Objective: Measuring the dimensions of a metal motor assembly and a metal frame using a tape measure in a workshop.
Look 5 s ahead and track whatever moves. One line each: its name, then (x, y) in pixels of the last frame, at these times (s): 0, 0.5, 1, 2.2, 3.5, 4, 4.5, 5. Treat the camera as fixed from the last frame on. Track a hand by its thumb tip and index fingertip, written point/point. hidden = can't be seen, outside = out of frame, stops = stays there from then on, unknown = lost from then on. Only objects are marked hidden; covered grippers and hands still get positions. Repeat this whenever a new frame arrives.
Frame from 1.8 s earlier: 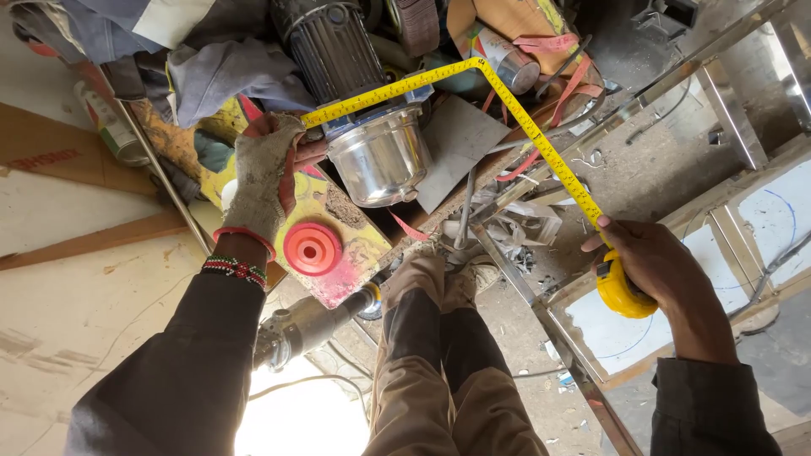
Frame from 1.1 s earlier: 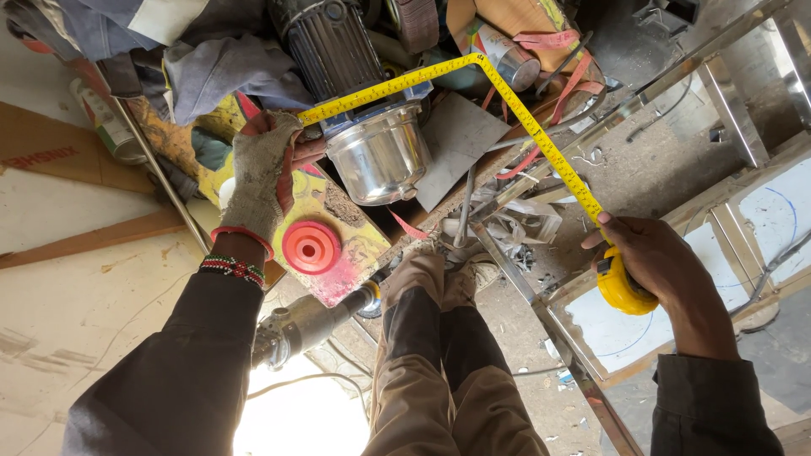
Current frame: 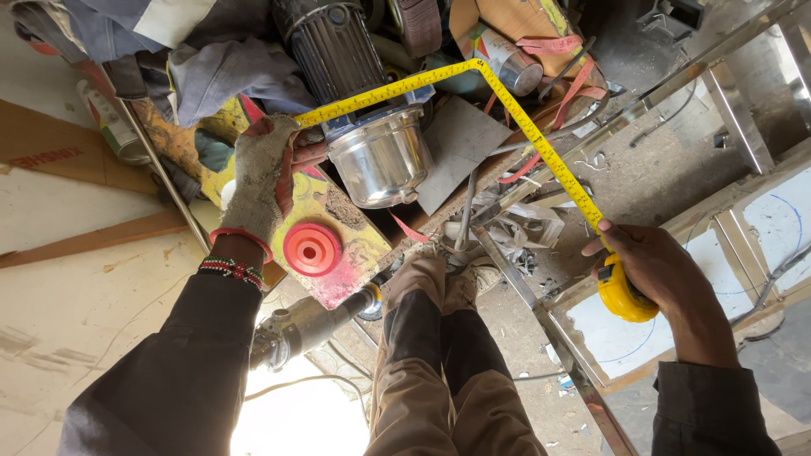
yellow tape measure: (622, 293) (622, 292) (611, 336) (471, 318) (467, 315) (467, 312) (471, 312) (474, 313)
left hand: (295, 129)/(299, 128) (289, 122)/(294, 121) (291, 33)/(234, 10) (366, 68)/(364, 76) (369, 74)/(362, 71) (360, 44)/(367, 78) (352, 62)/(353, 85) (355, 47)/(350, 83)
right hand: (601, 220)/(586, 255) (600, 224)/(585, 252) (575, 290)/(548, 302) (455, 272)/(442, 284) stops

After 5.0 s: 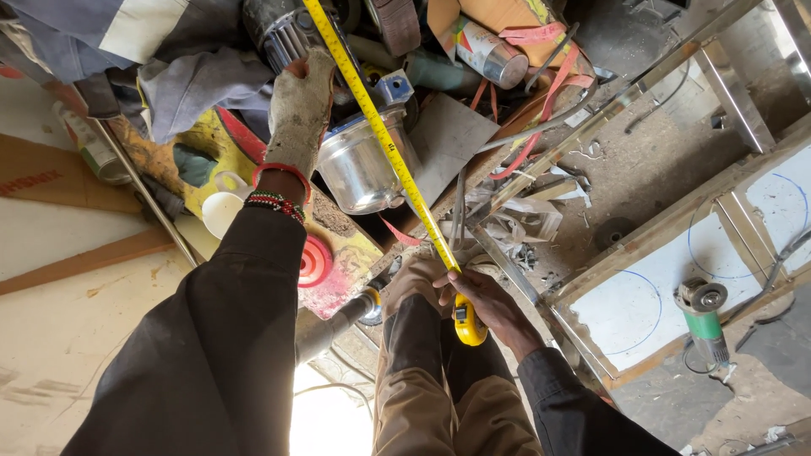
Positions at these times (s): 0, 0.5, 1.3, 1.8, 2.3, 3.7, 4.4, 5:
yellow tape measure: (468, 322) (473, 322) (472, 330) (473, 334) (472, 334) (474, 327) (451, 328) (469, 337)
left hand: (326, 54)/(323, 92) (332, 43)/(334, 85) (337, 69)/(343, 75) (334, 69)/(336, 89) (330, 58)/(344, 83) (327, 74)/(330, 75) (333, 68)/(335, 83) (327, 73)/(329, 88)
right hand: (450, 274)/(434, 286) (454, 274)/(438, 288) (450, 283)/(434, 297) (450, 286)/(434, 301) (451, 285)/(435, 300) (451, 283)/(435, 296) (433, 273)/(415, 285) (443, 279)/(433, 284)

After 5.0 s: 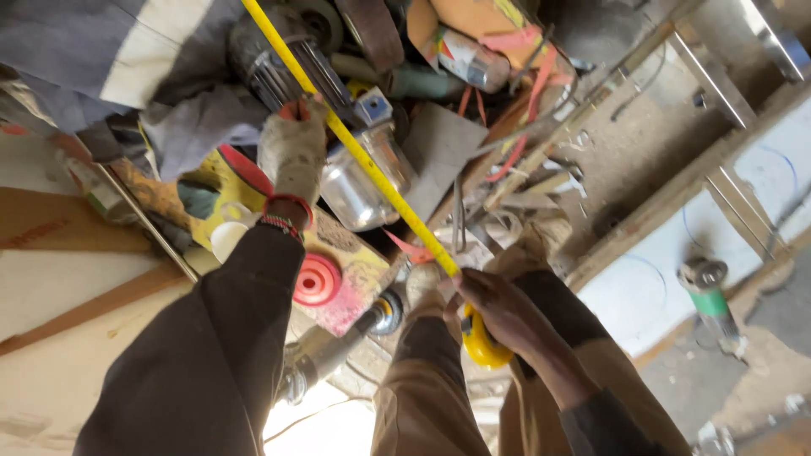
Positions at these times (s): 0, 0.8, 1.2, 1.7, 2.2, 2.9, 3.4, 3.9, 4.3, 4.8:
yellow tape measure: (482, 339) (490, 322) (480, 333) (468, 333) (468, 331) (476, 330) stops
left hand: (320, 102)/(323, 115) (305, 101)/(311, 126) (310, 95)/(317, 129) (303, 102)/(316, 133) (305, 103)/(313, 127) (303, 109)/(306, 131) stops
right hand: (450, 286)/(442, 292) (460, 267)/(446, 278) (451, 281)/(438, 297) (445, 280)/(432, 295) (449, 275)/(434, 292) stops

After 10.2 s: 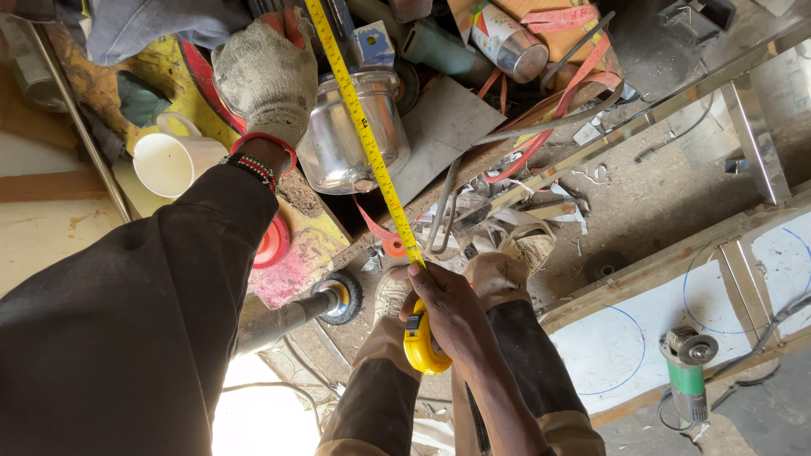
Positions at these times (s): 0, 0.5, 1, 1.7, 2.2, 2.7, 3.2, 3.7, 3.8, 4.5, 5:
left hand: (287, 12)/(285, 41) (288, 16)/(287, 39) (290, 9)/(287, 40) (291, 14)/(292, 52) (291, 14)/(293, 50) outside/(321, 35) (327, 5)/outside (332, 16)/(322, 14) (328, 8)/(309, 20) outside/(325, 18) outside/(321, 16)
right hand: (413, 266)/(393, 280) (415, 266)/(392, 277) (414, 264)/(391, 275) (415, 269)/(395, 286) (412, 267)/(390, 287) (406, 265)/(381, 283) (416, 259)/(394, 271) (426, 255)/(400, 265) (427, 256)/(403, 264) (429, 259)/(404, 264) (427, 263)/(402, 268)

